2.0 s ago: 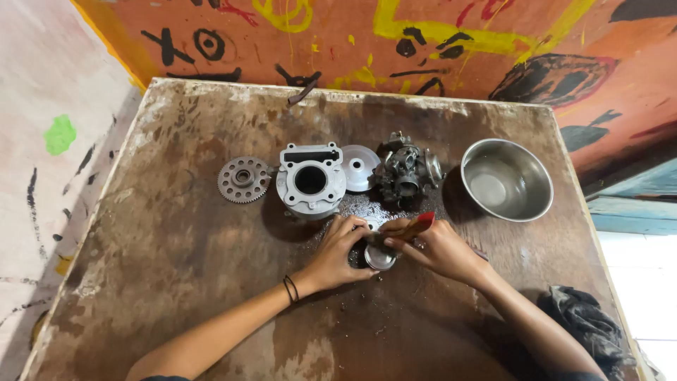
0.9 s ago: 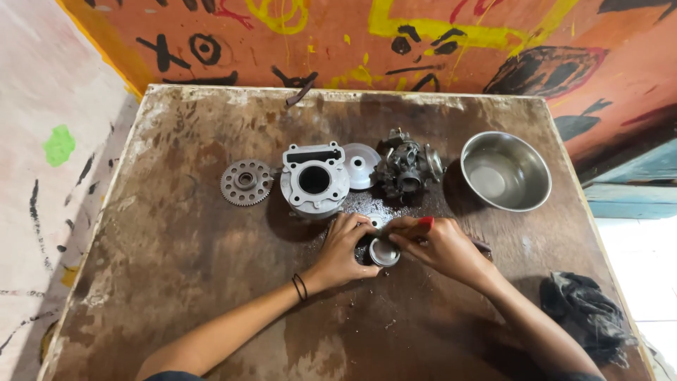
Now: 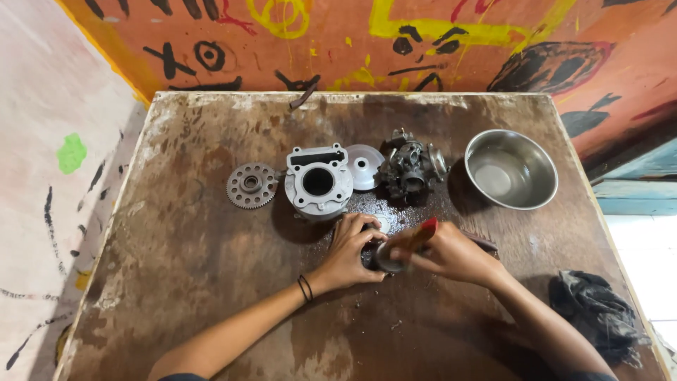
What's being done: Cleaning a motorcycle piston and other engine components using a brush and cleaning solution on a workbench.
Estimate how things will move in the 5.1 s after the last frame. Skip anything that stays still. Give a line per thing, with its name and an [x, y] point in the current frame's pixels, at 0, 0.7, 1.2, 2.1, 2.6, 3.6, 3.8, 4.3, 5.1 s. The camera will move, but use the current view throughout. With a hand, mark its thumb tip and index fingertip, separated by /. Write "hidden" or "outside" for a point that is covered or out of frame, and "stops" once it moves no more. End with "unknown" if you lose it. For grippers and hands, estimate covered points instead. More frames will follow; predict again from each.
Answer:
wooden brush with red tip: [413, 239] [410, 243] [405, 247] [412, 241] [406, 243] [412, 246] [407, 261] [405, 255] [403, 256]
left hand: [382, 276]/[382, 242] [396, 290]/[387, 232] [391, 280]/[384, 227] [397, 289]/[386, 246] [392, 283]/[386, 245] stops
right hand: [399, 259]/[385, 247] [398, 260]/[391, 249] [391, 260]/[388, 246] [398, 255]/[392, 242] [393, 252]/[393, 241] [392, 258]/[395, 251] [386, 282]/[388, 273] [388, 263]/[391, 253] [384, 264]/[391, 255]

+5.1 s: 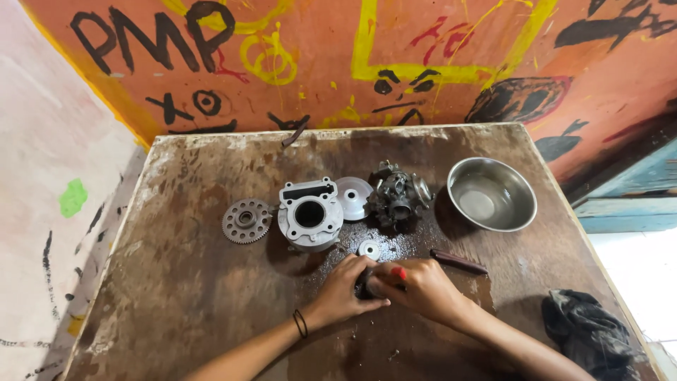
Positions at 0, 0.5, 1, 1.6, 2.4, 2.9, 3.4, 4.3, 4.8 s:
wooden brush with red tip: [392, 277] [396, 258] [393, 274] [392, 280] [396, 266] [392, 277] [393, 272] [389, 294] [396, 268]
left hand: [386, 306]/[377, 271] [388, 304]/[376, 273] [387, 305]/[377, 268] [385, 303]/[380, 267] [384, 307]/[378, 254] [384, 309]/[376, 250] [386, 307]/[377, 255] [382, 304]/[374, 260] [386, 308]/[379, 252]
right hand: [375, 286]/[381, 276] [379, 266]/[383, 258] [371, 290]/[380, 283] [374, 290]/[383, 285] [377, 294]/[380, 284] [376, 296]/[375, 277] [374, 283]/[373, 270] [382, 304]/[368, 289] [379, 284]/[376, 275]

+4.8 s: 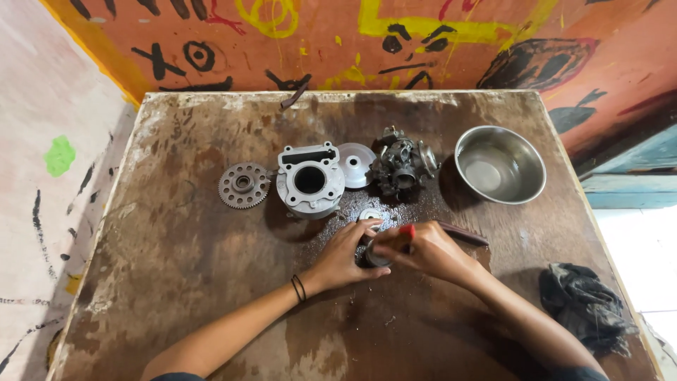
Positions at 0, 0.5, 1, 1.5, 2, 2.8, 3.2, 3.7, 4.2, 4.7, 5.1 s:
wooden brush with red tip: [399, 238] [401, 226] [399, 231] [389, 229] [395, 222] [396, 233] [388, 265] [390, 243] [397, 235] [394, 249] [395, 243]
left hand: [387, 277]/[382, 222] [389, 278]/[382, 221] [388, 275]/[383, 221] [388, 276]/[381, 218] [388, 274]/[382, 225] [389, 274]/[382, 234] [383, 273]/[381, 235] [389, 273]/[381, 232] [389, 273]/[382, 232] [390, 279]/[383, 236] [388, 276]/[378, 239]
right hand: [381, 254]/[378, 244] [386, 242]/[383, 233] [379, 241]/[379, 229] [377, 238]/[389, 231] [381, 236]/[383, 227] [385, 247]/[381, 237] [389, 264]/[369, 253] [376, 253]/[372, 241] [383, 246]/[379, 237] [383, 257]/[380, 247] [384, 258]/[379, 250]

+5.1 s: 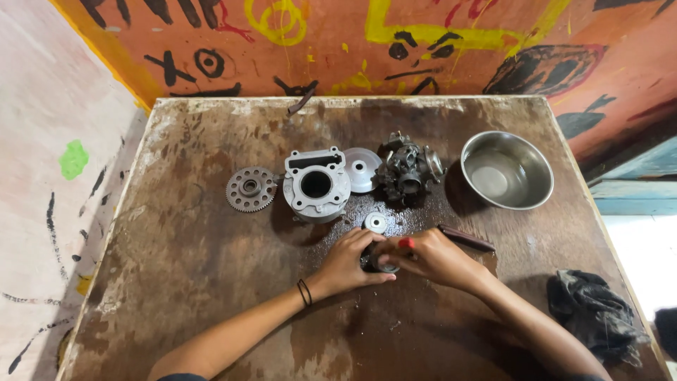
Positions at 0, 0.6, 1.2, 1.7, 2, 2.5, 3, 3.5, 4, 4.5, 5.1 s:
wooden brush with red tip: [400, 249] [397, 240] [397, 234] [403, 232] [403, 237] [402, 233] [393, 241] [393, 248] [400, 237] stops
left hand: [393, 281]/[383, 244] [394, 281]/[384, 241] [393, 280]/[384, 224] [393, 282]/[383, 242] [393, 281]/[383, 242] [393, 279]/[383, 244] [392, 279]/[380, 245] [389, 277]/[380, 244] stops
right hand: [388, 263]/[384, 255] [386, 250]/[393, 245] [389, 247]/[384, 239] [391, 249]/[387, 240] [390, 253]/[387, 243] [391, 252]/[397, 244] [388, 252]/[396, 244] [390, 260]/[394, 253] [388, 255]/[392, 245] [389, 256]/[389, 247] [388, 250]/[393, 243]

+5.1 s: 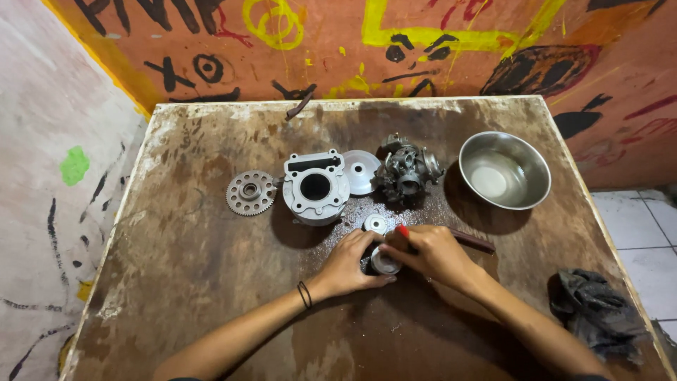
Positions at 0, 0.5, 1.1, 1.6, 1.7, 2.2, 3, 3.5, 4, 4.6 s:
wooden brush with red tip: [398, 239] [398, 240] [399, 240] [398, 241] [398, 246] [399, 240] [396, 242] [390, 239] [393, 232] [413, 260]

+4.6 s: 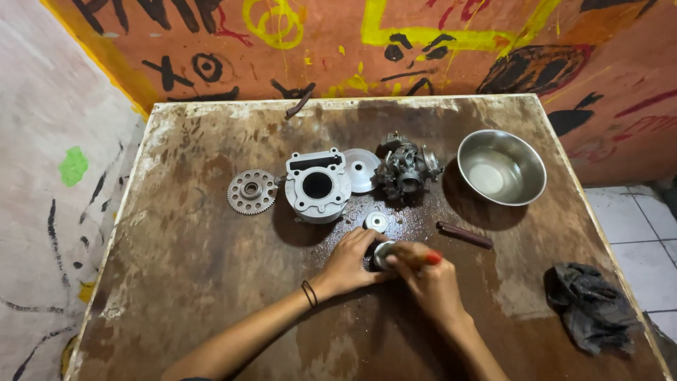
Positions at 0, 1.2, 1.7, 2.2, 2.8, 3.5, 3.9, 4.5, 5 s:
wooden brush with red tip: [416, 256] [401, 246] [383, 265] [384, 222] [396, 222] [394, 234] [398, 241] [393, 232] [388, 239]
left hand: [393, 274]/[386, 241] [392, 274]/[385, 241] [389, 270]/[377, 237] [388, 266]/[378, 229] [387, 268]/[381, 229] [390, 267]/[382, 225] [391, 267]/[382, 227] [390, 267]/[382, 223] [391, 269]/[381, 235]
right hand: [392, 259]/[394, 247] [387, 254]/[386, 242] [378, 272]/[364, 258] [374, 248]/[367, 234] [387, 242]/[393, 236] [384, 247]/[377, 233] [386, 258]/[379, 250] [382, 249]/[382, 242] [376, 260]/[379, 251]

